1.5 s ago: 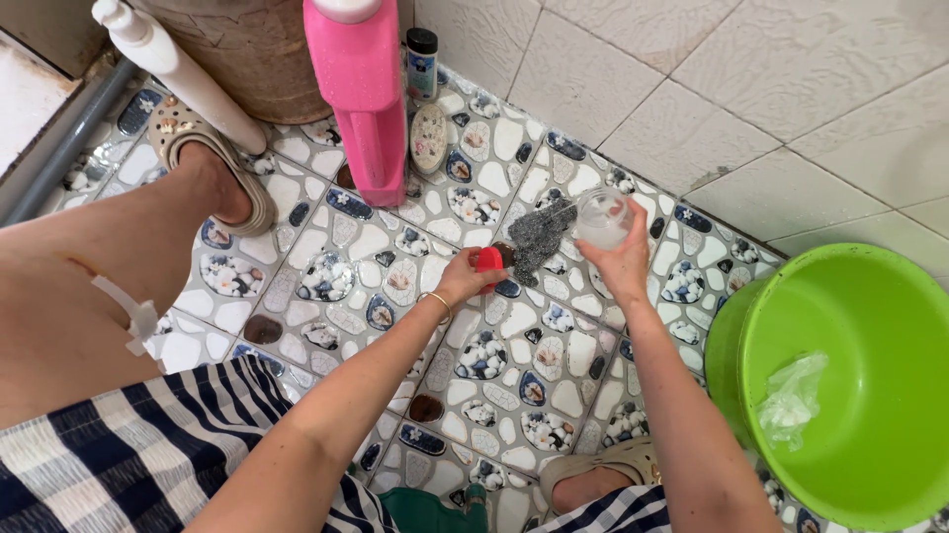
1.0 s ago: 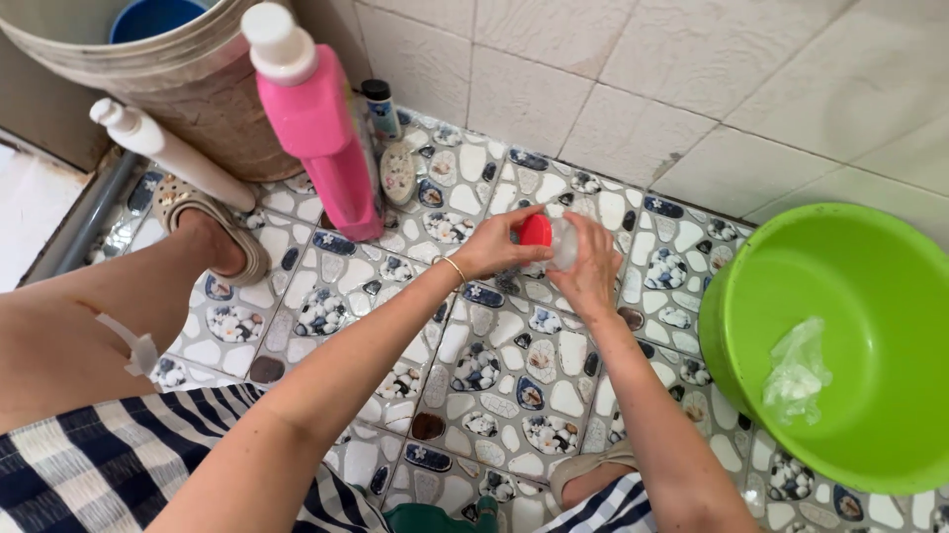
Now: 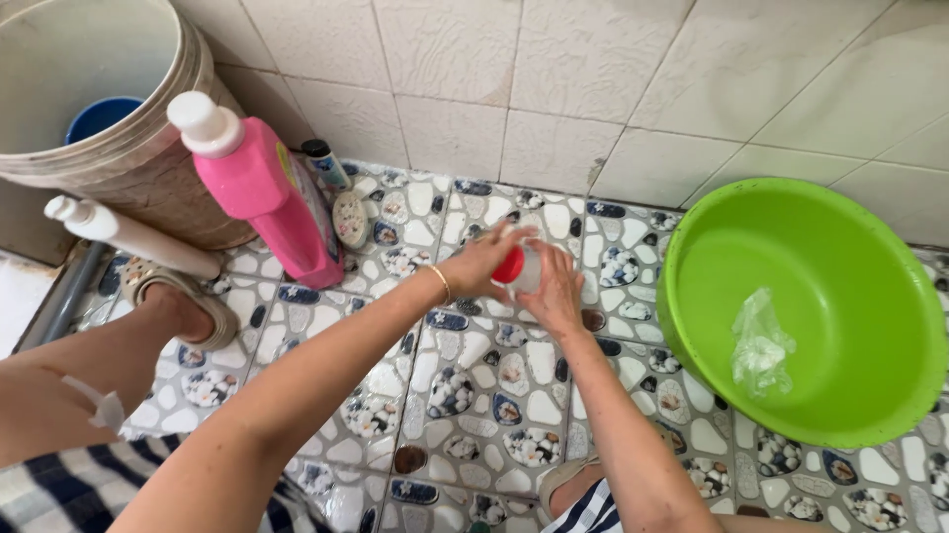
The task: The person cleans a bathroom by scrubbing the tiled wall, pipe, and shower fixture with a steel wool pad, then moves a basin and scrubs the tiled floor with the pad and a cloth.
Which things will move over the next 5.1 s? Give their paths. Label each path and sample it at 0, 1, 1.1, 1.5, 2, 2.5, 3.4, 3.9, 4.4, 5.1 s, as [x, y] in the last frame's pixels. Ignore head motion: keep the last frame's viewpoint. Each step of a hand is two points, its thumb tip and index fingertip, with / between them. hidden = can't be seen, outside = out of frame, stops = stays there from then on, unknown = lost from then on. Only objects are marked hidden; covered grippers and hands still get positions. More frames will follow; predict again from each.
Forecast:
red jar lid: [509, 265] [425, 187] [430, 184] [419, 195] stops
small clear plastic jar: [528, 269] [464, 235] [458, 231] [433, 218] stops
gray steel wool pad: [478, 262] [478, 262] [478, 262] [531, 277] [686, 220] [632, 77] [654, 102] [734, 40] [861, 62] [675, 32]
left hand: [516, 284]/[510, 231] [430, 213]/[428, 170] [434, 212]/[433, 172] [511, 235]/[514, 207] [611, 231]/[602, 210] outside unknown
right hand: [511, 296]/[529, 242] [503, 270]/[530, 257] [497, 265]/[529, 255] [540, 282]/[540, 283] [686, 228]/[678, 219] [665, 64]/[646, 66] [699, 102]/[672, 90] [725, 69]/[748, 63] [831, 81]/[838, 90] [672, 64]/[685, 61]

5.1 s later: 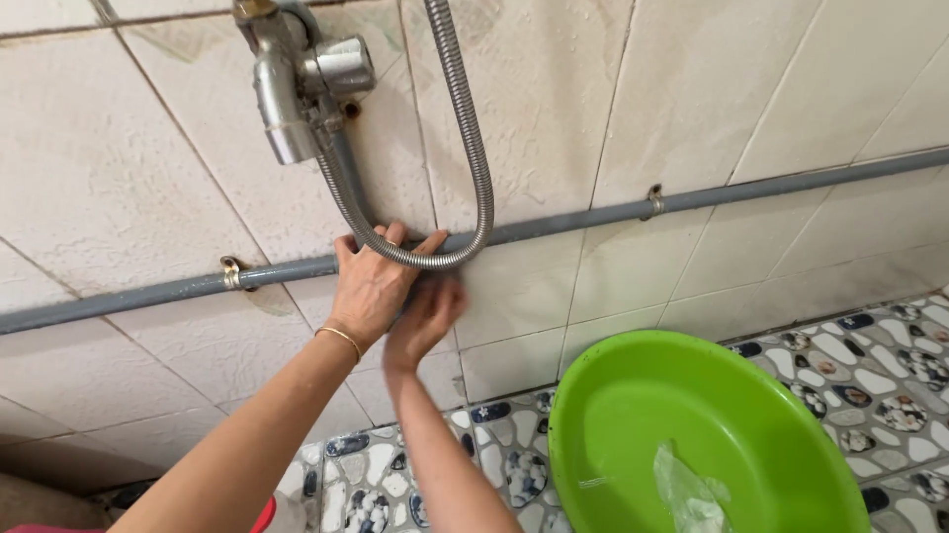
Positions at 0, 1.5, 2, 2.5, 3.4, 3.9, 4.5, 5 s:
gray steel wool pad: [430, 284] [479, 265] [446, 233] [538, 222] [517, 217] [552, 220] [575, 258] [469, 299]
left hand: [406, 267]/[442, 234] [395, 266]/[432, 227] [417, 276]/[413, 225] [419, 277]/[427, 228] [415, 270]/[419, 214] [404, 274]/[420, 235] [407, 262]/[437, 247] [415, 261]/[440, 242]
right hand: [457, 279]/[468, 272] [501, 259]/[518, 256] [458, 248]/[478, 239] [550, 219]/[559, 223] [513, 219]/[538, 220] [547, 217]/[574, 223] [556, 254]/[576, 251] [488, 303]/[517, 295]

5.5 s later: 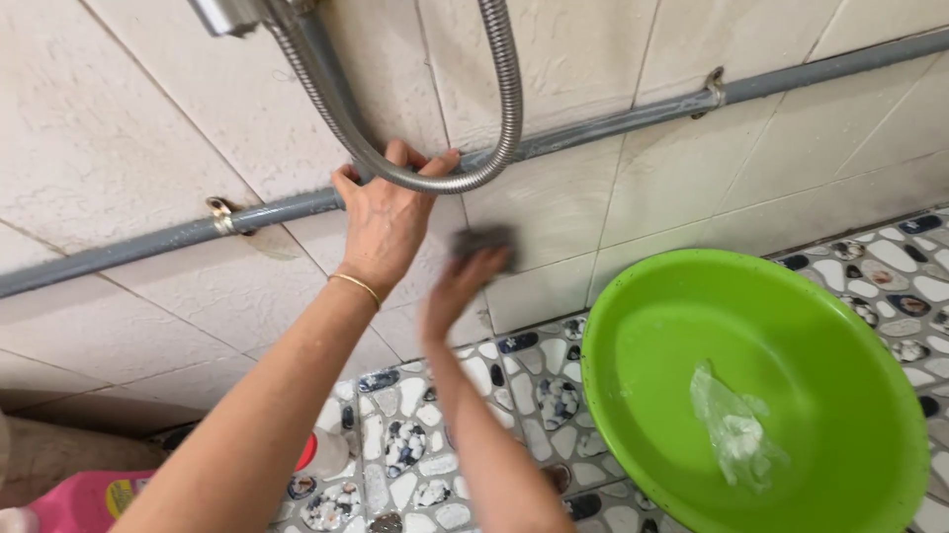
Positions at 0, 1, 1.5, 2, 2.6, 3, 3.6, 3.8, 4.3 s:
gray steel wool pad: [485, 247] [550, 208] [507, 259] [710, 250] [710, 250] [726, 262] [532, 277] [569, 265] [557, 245]
green plastic basin: [753, 403] [753, 403] [753, 403] [753, 403] [920, 516] [772, 409] stops
left hand: [424, 184]/[452, 157] [413, 194]/[437, 163] [419, 171]/[449, 145] [435, 172]/[457, 152] [436, 171]/[455, 155] [439, 176]/[458, 155] [436, 165]/[460, 141] [429, 165]/[454, 144] [429, 176]/[453, 151]
right hand: [485, 246]/[522, 236] [534, 227]/[565, 219] [507, 261]/[536, 256] [727, 300]/[740, 296] [736, 318]/[758, 317] [693, 238]/[705, 239] [539, 275]/[569, 266] [579, 270]/[589, 265] [545, 265]/[573, 260]

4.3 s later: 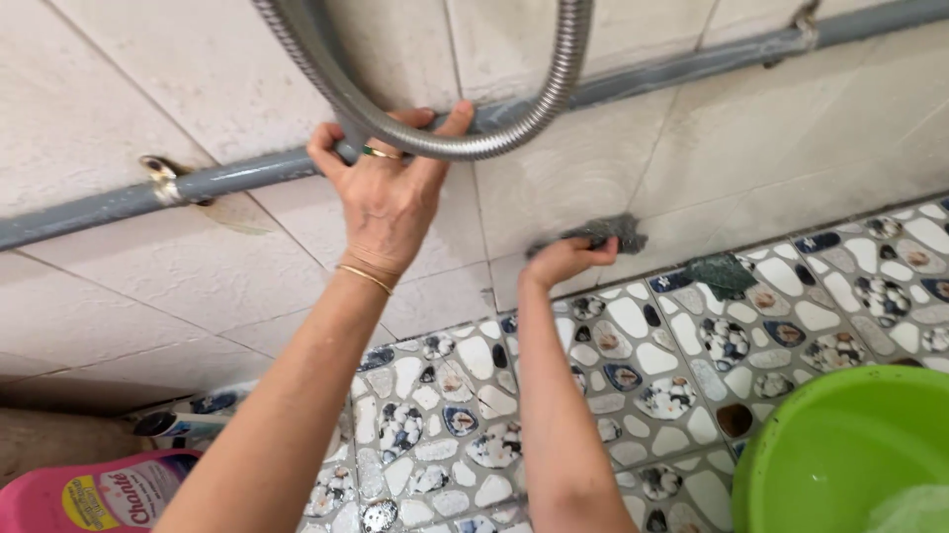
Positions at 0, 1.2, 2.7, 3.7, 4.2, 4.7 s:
gray steel wool pad: [599, 235] [614, 242] [594, 166] [795, 180] [653, 209] [691, 187]
left hand: [434, 143]/[466, 110] [394, 235]/[470, 217] [395, 266]/[459, 245] [507, 347]/[532, 297] [522, 375]/[522, 353] [692, 210]/[713, 206]
right hand: [566, 247]/[597, 242] [595, 252]/[625, 252] [581, 173]/[651, 147] [674, 189]/[730, 177] [645, 199]/[691, 195] [693, 195]/[711, 192]

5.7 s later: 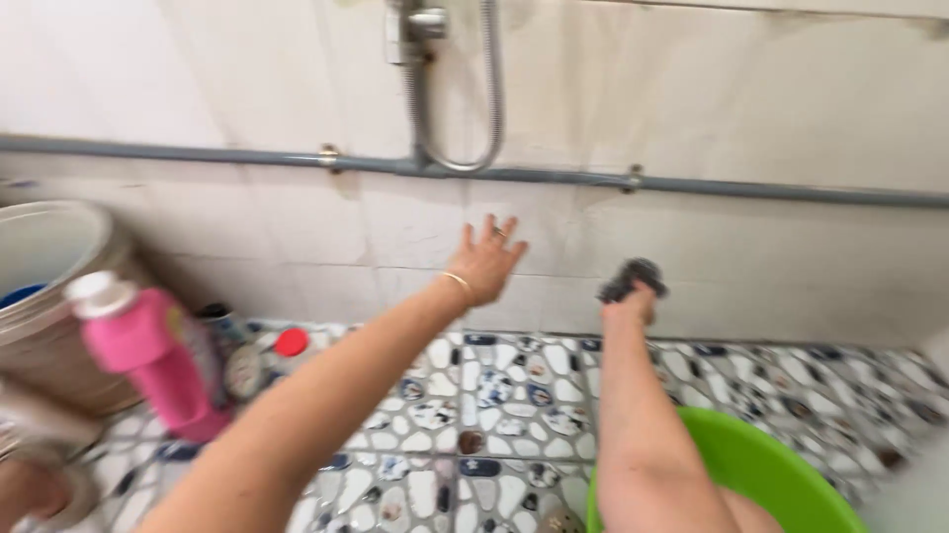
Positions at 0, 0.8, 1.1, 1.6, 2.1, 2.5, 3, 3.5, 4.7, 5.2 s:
gray steel wool pad: [633, 280] [605, 280] [617, 312] [666, 286] [717, 258] [707, 249] [664, 233] [637, 229] [669, 236] [651, 287]
green plastic basin: [734, 477] [734, 477] [729, 503] [712, 481] hidden hidden hidden hidden hidden hidden
left hand: [495, 275]/[522, 243] [535, 404]/[532, 388] [596, 499]/[580, 495] [625, 452]/[607, 445] [593, 531]/[608, 523] [539, 316]/[564, 294] [544, 196]/[578, 180] [570, 200]/[591, 186] [576, 204]/[588, 192] [557, 208]/[581, 194]
right hand: [632, 277]/[632, 276] [606, 277]/[616, 275] [621, 307]/[624, 307] [667, 280]/[670, 280] [715, 254]/[726, 255] [703, 256]/[722, 254] [641, 227]/[674, 225] [611, 235]/[647, 226] [638, 243]/[676, 232] [634, 284]/[662, 286]

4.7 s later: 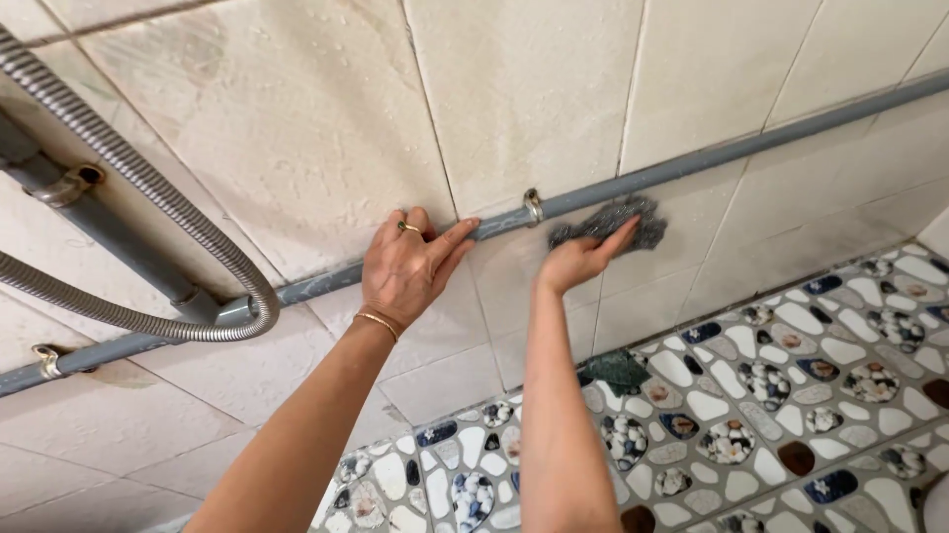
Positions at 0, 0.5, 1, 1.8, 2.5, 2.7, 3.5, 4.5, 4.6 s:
gray steel wool pad: [614, 225] [614, 279] [576, 307] [568, 320] [678, 242] [581, 263] [602, 284] [629, 172] [709, 139]
left hand: [466, 242]/[475, 221] [445, 249]/[469, 222] [502, 241]/[524, 201] [490, 231]/[541, 193] [496, 230]/[549, 189] [500, 228]/[553, 184] [501, 230]/[547, 183] [487, 240]/[511, 213] [482, 240]/[502, 216]
right hand: [578, 246]/[621, 218] [591, 281]/[626, 273] [575, 313]/[611, 293] [572, 326]/[606, 305] [653, 246]/[687, 237] [576, 259]/[612, 244] [591, 283]/[624, 277] [642, 177]/[667, 193] [686, 162]/[702, 177]

